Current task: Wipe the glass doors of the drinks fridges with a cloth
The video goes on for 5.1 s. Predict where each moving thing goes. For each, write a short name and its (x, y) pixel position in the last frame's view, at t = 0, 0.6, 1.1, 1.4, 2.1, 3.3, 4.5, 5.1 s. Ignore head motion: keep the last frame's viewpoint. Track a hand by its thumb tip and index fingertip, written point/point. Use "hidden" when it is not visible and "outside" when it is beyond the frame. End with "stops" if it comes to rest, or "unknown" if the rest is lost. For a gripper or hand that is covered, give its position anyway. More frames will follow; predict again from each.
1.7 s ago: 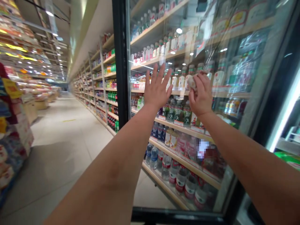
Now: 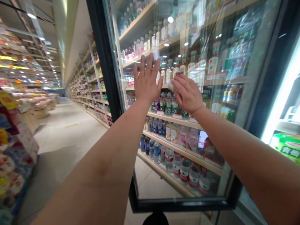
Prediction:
crumpled off-white cloth: (175, 83) (187, 75) (177, 82) (181, 79) (193, 61) (182, 70) (174, 82) (178, 81)
right hand: (177, 91)/(173, 78) (182, 87)/(179, 74) (179, 91)/(175, 78) (179, 91)/(175, 78) (185, 73)/(188, 61) (181, 82)/(175, 67) (174, 96)/(170, 77) (175, 95)/(169, 78)

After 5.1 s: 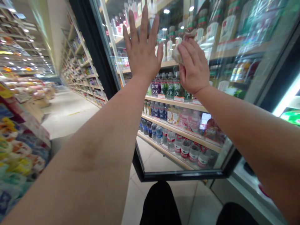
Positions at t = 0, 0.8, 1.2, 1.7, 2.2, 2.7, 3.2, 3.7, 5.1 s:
crumpled off-white cloth: (182, 49) (185, 29) (173, 13) (172, 28) (179, 23) (169, 24) (173, 8) (171, 16) (176, 15)
right hand: (179, 69)/(172, 45) (181, 50)/(177, 29) (176, 31)/(169, 6) (175, 46)/(166, 28) (179, 46)/(173, 24) (172, 38)/(166, 13) (176, 31)/outside (178, 34)/(168, 4) (178, 40)/(168, 17)

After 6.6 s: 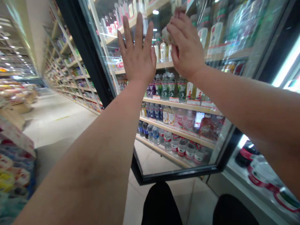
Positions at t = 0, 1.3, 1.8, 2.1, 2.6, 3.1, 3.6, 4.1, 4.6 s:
crumpled off-white cloth: (171, 30) (162, 38) (176, 12) (173, 33) (178, 27) (149, 62) (149, 50) (158, 47) (141, 50)
left hand: (158, 55)/(157, 21) (157, 52)/(155, 23) (159, 54)/(155, 23) (161, 59)/(158, 22) (160, 81)/(159, 58) (151, 79)/(151, 68) (149, 68)/(153, 47) (158, 68)/(166, 52) (146, 55)/(149, 56)
right hand: (173, 51)/(164, 31) (169, 55)/(158, 39) (177, 40)/(169, 15) (175, 50)/(167, 31) (172, 51)/(167, 31) (172, 47)/(170, 15) (184, 60)/(188, 38) (187, 61)/(187, 37) (188, 60)/(187, 37)

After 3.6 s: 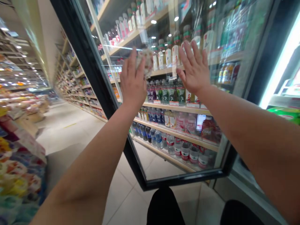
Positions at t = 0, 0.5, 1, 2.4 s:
crumpled off-white cloth: (143, 63) (151, 60) (137, 63) (154, 82)
left hand: (144, 78)/(146, 60) (153, 77)/(159, 63) (141, 67)/(144, 67) (159, 94)/(169, 79)

